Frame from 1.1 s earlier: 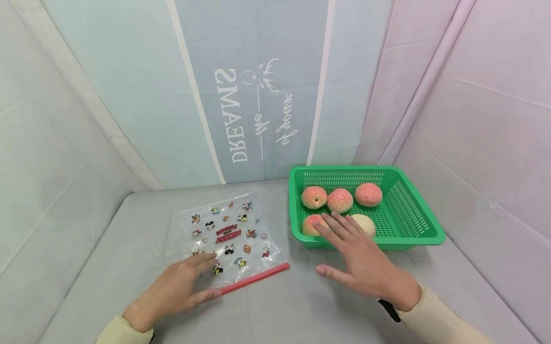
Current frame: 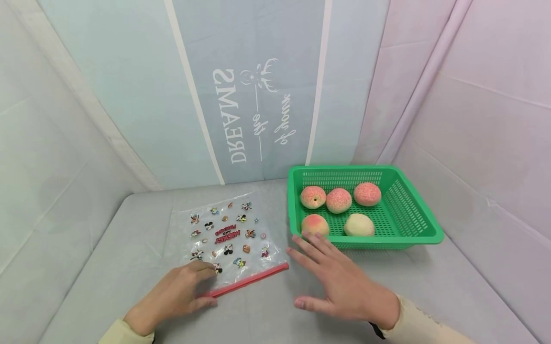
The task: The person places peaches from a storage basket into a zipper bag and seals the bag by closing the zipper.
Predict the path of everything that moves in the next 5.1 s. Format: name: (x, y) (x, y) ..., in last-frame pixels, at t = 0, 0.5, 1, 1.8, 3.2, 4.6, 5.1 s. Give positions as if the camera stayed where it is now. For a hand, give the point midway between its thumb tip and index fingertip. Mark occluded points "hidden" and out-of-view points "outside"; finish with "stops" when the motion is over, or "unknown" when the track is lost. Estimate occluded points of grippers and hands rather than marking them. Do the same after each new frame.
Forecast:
left hand: (219, 293) (216, 296) (218, 299) (224, 298) (234, 299) (222, 278) (212, 262)
right hand: (295, 279) (285, 291) (280, 301) (273, 304) stops

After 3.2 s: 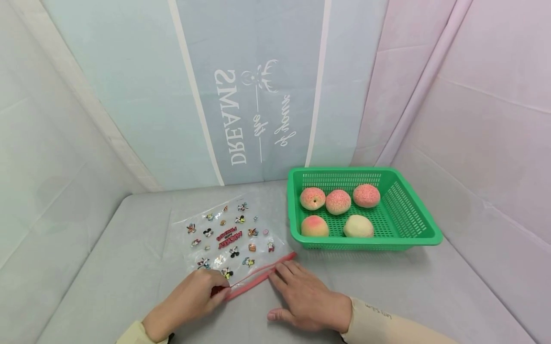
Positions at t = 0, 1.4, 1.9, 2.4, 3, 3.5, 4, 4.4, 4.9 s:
left hand: (232, 297) (220, 277) (211, 261) (211, 260) (218, 273) (213, 256) (211, 250) (216, 264) (220, 268)

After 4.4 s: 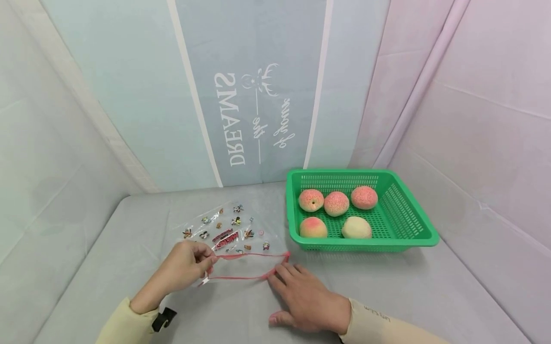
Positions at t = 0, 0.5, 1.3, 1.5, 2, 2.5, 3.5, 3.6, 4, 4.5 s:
right hand: (271, 302) (273, 294) (285, 269) (288, 262) (300, 235) (308, 209) (312, 183) (312, 185) (312, 193) (312, 199)

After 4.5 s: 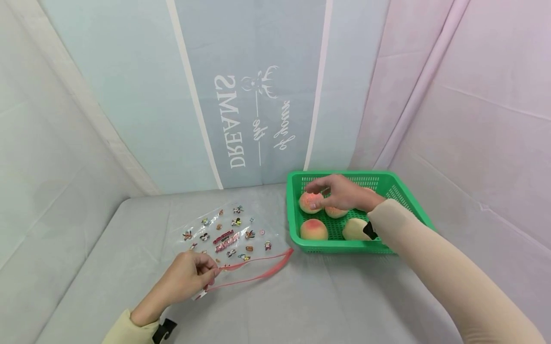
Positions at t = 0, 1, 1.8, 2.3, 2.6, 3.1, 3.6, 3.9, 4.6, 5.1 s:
yellow peach with pink blush: (314, 231) (314, 231) (314, 226) (315, 216) (314, 215) (304, 218) (294, 225) (288, 232) (275, 251) (268, 265)
right hand: (312, 200) (317, 232) (318, 227) (319, 215) (318, 213) (309, 218) (300, 228) (294, 234) (281, 251) (273, 266)

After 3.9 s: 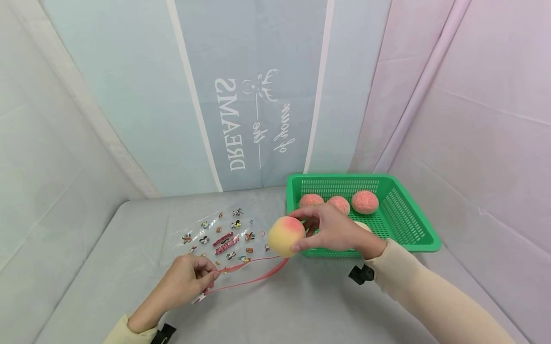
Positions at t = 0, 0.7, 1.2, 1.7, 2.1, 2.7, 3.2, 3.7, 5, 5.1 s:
clear cartoon-print zipper bag with red seal: (228, 251) (228, 252) (228, 252) (228, 252) (228, 252) (220, 251) (217, 251) (216, 252) stops
yellow peach with pink blush: (287, 236) (273, 255) (266, 269) (263, 274) (261, 274) (259, 271) (255, 264) (253, 262) (253, 249) (253, 249)
left hand: (220, 281) (219, 281) (220, 281) (220, 281) (221, 281) (221, 282) (224, 283) (226, 284) (230, 285) (230, 285)
right hand: (292, 238) (279, 255) (271, 270) (267, 276) (266, 275) (263, 272) (260, 266) (256, 264) (257, 251) (256, 251)

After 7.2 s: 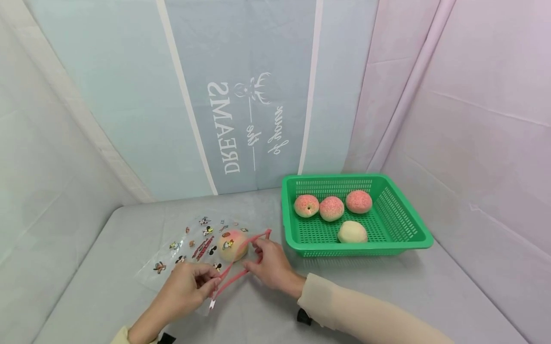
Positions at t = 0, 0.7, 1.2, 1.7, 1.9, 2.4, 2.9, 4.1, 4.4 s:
right hand: (249, 259) (256, 257) (270, 240) (286, 215) (292, 204) (302, 182) (304, 180) (307, 198) (308, 201)

